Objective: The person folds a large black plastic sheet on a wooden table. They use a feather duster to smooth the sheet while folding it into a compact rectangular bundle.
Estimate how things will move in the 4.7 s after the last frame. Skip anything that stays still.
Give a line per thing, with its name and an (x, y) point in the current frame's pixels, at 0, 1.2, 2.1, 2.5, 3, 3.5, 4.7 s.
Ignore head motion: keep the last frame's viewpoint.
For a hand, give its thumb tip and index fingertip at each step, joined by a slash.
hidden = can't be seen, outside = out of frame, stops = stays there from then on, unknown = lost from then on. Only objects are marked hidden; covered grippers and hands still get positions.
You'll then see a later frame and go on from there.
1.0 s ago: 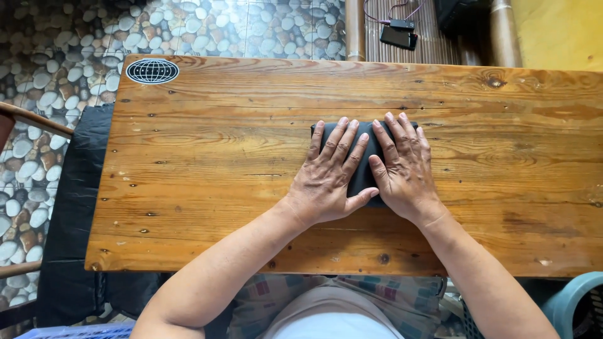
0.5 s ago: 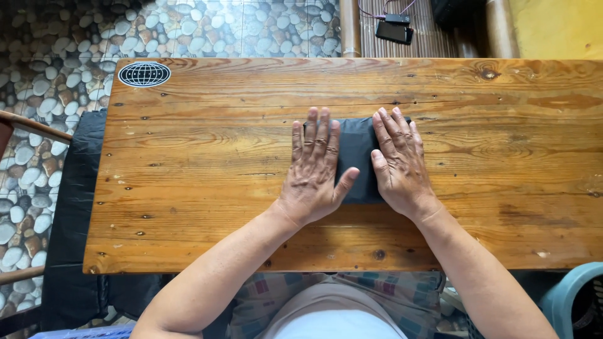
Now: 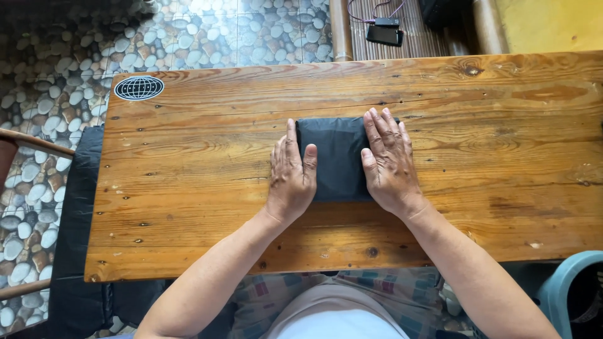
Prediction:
folded black plastic sheet: (345, 159) (356, 147) (328, 166) (325, 167) (323, 169) (327, 167) (325, 158)
left hand: (316, 152)/(289, 122) (313, 157)/(309, 122) (281, 178)/(303, 173) (281, 182)/(302, 176) (326, 161)/(300, 124) (324, 160)/(300, 128) (291, 138)/(269, 115)
right hand: (364, 151)/(365, 116) (386, 156)/(400, 121) (395, 177)/(367, 170) (310, 158)/(312, 121) (312, 160)/(309, 129) (316, 159)/(310, 130) (309, 118)/(324, 117)

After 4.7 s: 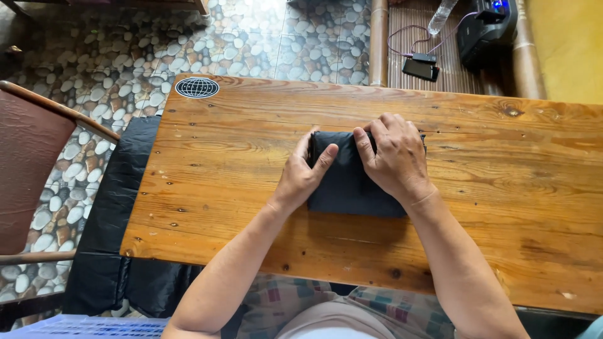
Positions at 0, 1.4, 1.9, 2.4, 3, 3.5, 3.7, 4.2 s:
left hand: (334, 149)/(315, 127) (324, 137)/(327, 146) (321, 125)/(323, 136) (321, 122)/(321, 138) (327, 121)/(325, 140) (342, 126)/(325, 100) (367, 155)/(350, 124) (362, 158)/(346, 128)
right hand: (354, 134)/(368, 135) (349, 136)/(355, 137) (394, 140)/(400, 126) (404, 134)/(417, 108) (354, 163)/(360, 130) (350, 165)/(356, 133) (353, 166)/(357, 134) (357, 163)/(355, 133)

